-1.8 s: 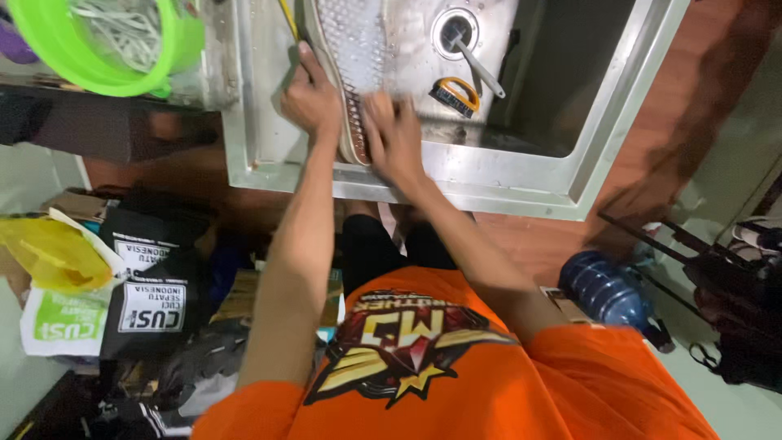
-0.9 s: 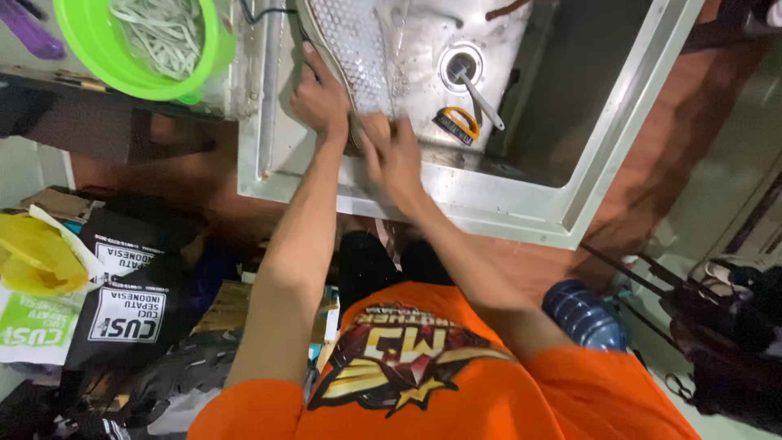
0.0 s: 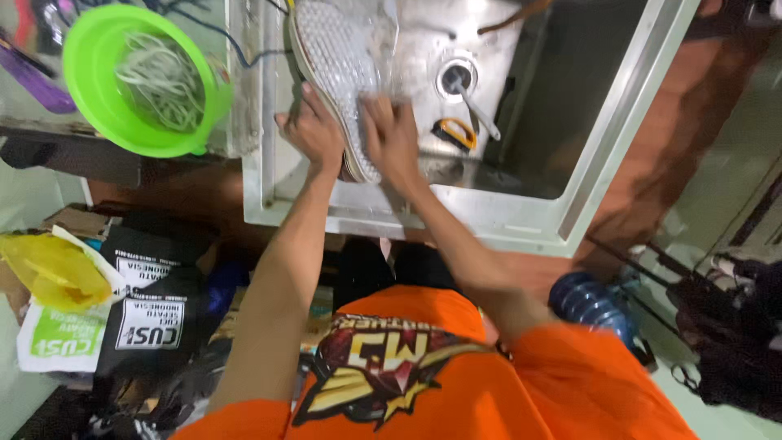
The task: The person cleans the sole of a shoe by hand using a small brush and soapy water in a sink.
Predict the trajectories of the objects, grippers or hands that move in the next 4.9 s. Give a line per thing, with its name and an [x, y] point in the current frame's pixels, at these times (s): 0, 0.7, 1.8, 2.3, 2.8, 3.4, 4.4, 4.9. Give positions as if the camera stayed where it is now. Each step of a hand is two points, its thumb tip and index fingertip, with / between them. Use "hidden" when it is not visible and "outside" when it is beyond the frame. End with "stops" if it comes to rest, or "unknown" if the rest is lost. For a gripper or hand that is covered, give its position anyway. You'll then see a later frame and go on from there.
sneaker with brown waffle sole: [340, 79] [334, 86] [353, 101] [351, 120] [363, 119] [353, 94] [354, 108] [351, 105]
wooden block scrub brush: [379, 110] [365, 68] [388, 98] [352, 60] [337, 23] [352, 123] [376, 100] [387, 55]
left hand: [309, 89]/[323, 115] [311, 91]/[324, 107] [325, 104]/[334, 116] [323, 100]/[331, 116] [326, 98]/[335, 120] [328, 102]/[327, 105] [323, 101]/[331, 125] [321, 101]/[330, 127]
right hand: [367, 121]/[373, 103] [352, 77]/[356, 70] [388, 106]/[390, 98] [339, 74]/[338, 49] [324, 38]/[322, 12] [342, 116]/[351, 117] [367, 98]/[365, 79] [376, 70]/[380, 43]

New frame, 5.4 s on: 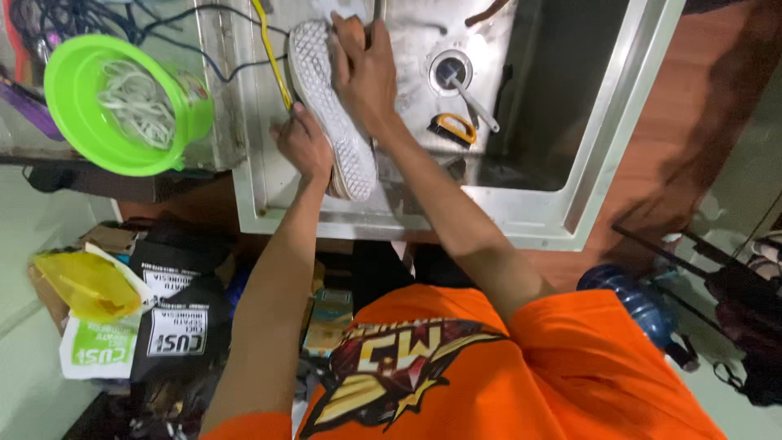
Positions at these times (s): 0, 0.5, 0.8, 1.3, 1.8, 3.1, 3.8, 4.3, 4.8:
sneaker with brown waffle sole: [330, 110] [318, 94] [323, 100] [321, 102] [325, 107] [329, 91] stops
wooden block scrub brush: [352, 34] [353, 51] [358, 85] [347, 53] [341, 39] [356, 91] [359, 171] [364, 176] [370, 128]
right hand: [333, 47]/[333, 21] [338, 80]/[338, 60] [345, 94]/[344, 72] [333, 62]/[333, 41] [329, 42]/[330, 22] [346, 111]/[344, 85] [348, 173]/[343, 155] [360, 169]/[356, 156] [359, 131]/[366, 117]

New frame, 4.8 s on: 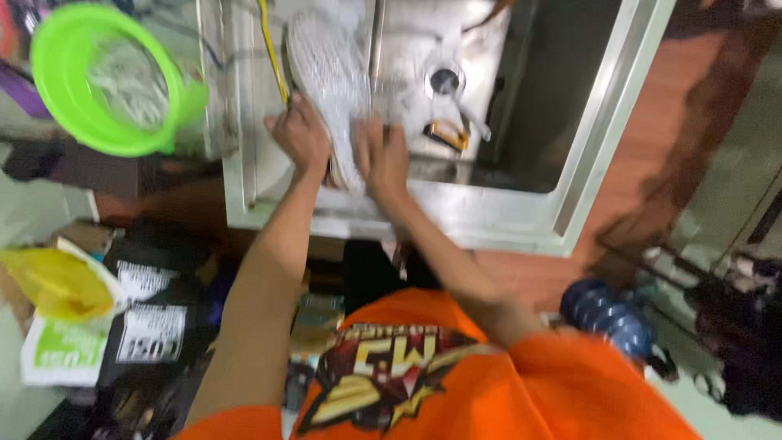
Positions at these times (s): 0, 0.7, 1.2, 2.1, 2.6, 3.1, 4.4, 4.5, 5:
sneaker with brown waffle sole: [332, 98] [328, 97] [331, 94] [335, 147] [342, 137] [337, 143] [335, 138] [331, 144] [326, 143]
wooden block scrub brush: [370, 134] [351, 91] [341, 112] [328, 78] [396, 43] [321, 86] [355, 96] [414, 54] [398, 88]
left hand: [298, 102]/[312, 129] [293, 99]/[309, 120] [295, 100]/[312, 120] [299, 118]/[311, 152] [304, 122]/[311, 151] [298, 119]/[306, 149] [298, 119]/[308, 143] [295, 121]/[299, 153] [287, 127]/[293, 156]
right hand: [360, 137]/[367, 124] [327, 93]/[324, 70] [321, 110]/[319, 93] [321, 75]/[333, 52] [375, 52]/[385, 30] [306, 94]/[308, 68] [357, 97]/[345, 86] [406, 66]/[409, 43] [393, 87]/[398, 79]

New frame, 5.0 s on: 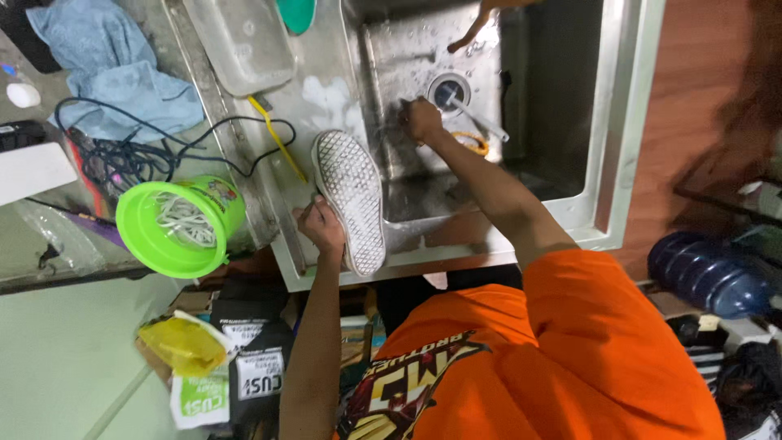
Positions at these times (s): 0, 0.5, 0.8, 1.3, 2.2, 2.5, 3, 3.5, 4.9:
sneaker with brown waffle sole: [352, 199] [351, 202] [354, 202] [350, 202] [385, 192] [408, 166] [418, 175] [412, 172] [402, 130]
wooden block scrub brush: [409, 116] [417, 130] stops
orange faucet hose: [484, 15] [484, 15] [484, 15] [484, 15] [503, 86] [532, 89] [540, 72] [550, 68] [531, 88]
left hand: [315, 198]/[327, 218] [316, 197]/[323, 223] [317, 198]/[328, 216] [317, 207]/[321, 208] [400, 185]/[367, 187] [428, 158]/[401, 156] [438, 154]/[404, 178] [423, 155]/[385, 155] [407, 123]/[384, 139]

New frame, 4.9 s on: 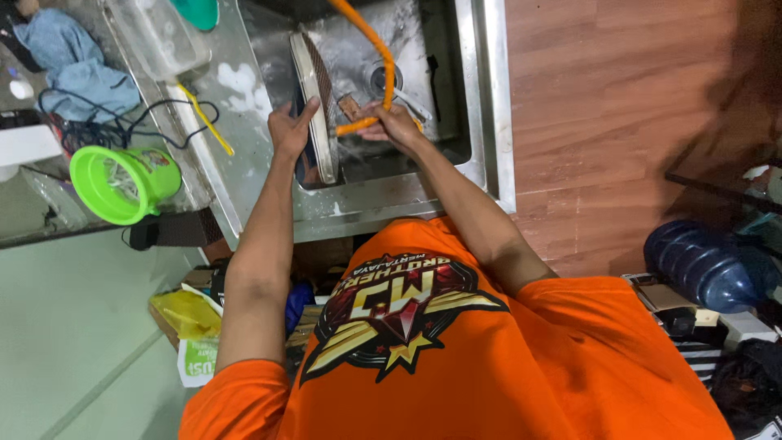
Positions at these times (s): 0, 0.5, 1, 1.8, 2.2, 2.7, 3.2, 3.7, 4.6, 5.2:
sneaker with brown waffle sole: [314, 108] [303, 94] [309, 97] [302, 107] [282, 88] [260, 161] [263, 167] [273, 166] stops
yellow long-handled small brush: [205, 119] [205, 119] [205, 119] [205, 119] [205, 119] [205, 119] [205, 119] [205, 119] [210, 91] [386, 55]
orange faucet hose: [387, 59] [385, 58] [390, 49] [380, 52] [360, 74] [357, 41] outside stops
left hand: [313, 100]/[302, 117] [307, 88]/[277, 93] [295, 85]/[284, 114] [288, 95]/[281, 123] [261, 86]/[272, 109] [225, 164]/[254, 158] [235, 176]/[244, 189] [236, 171]/[258, 183] stops
right hand: [367, 109]/[361, 107] [367, 109]/[361, 114] [370, 94]/[363, 98] [365, 94]/[355, 96] [372, 120]/[367, 125] [385, 85]/[386, 86] [395, 99]/[397, 91] [350, 82]/[341, 78] [215, 113]/[209, 90] [386, 62]/[388, 59]

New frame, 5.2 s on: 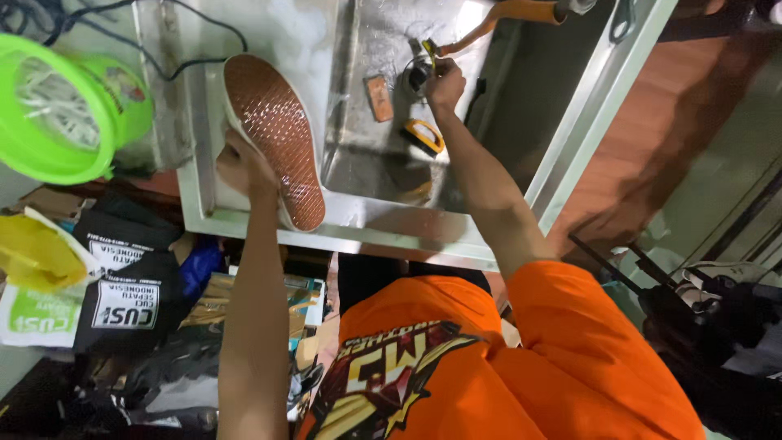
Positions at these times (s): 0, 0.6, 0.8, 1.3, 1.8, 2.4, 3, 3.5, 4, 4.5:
yellow long-handled small brush: [431, 55] outside outside [362, 28] outside [307, 101] [307, 86] [306, 95] [291, 66] [321, 100]
chrome faucet lever: [623, 20] outside outside outside outside hidden hidden hidden hidden hidden
left hand: [224, 132]/[249, 153] [252, 129]/[250, 128] [252, 123]/[250, 121] [230, 118]/[213, 103] [264, 116]/[236, 99] [281, 137]/[242, 121] [289, 139]/[243, 121] stops
right hand: [434, 67]/[436, 63] [518, 23]/outside outside [364, 49]/[363, 24] outside [309, 120]/[310, 122] [324, 104]/[303, 94] [318, 106]/[305, 107] [312, 88]/[294, 78] [322, 104]/[317, 115]

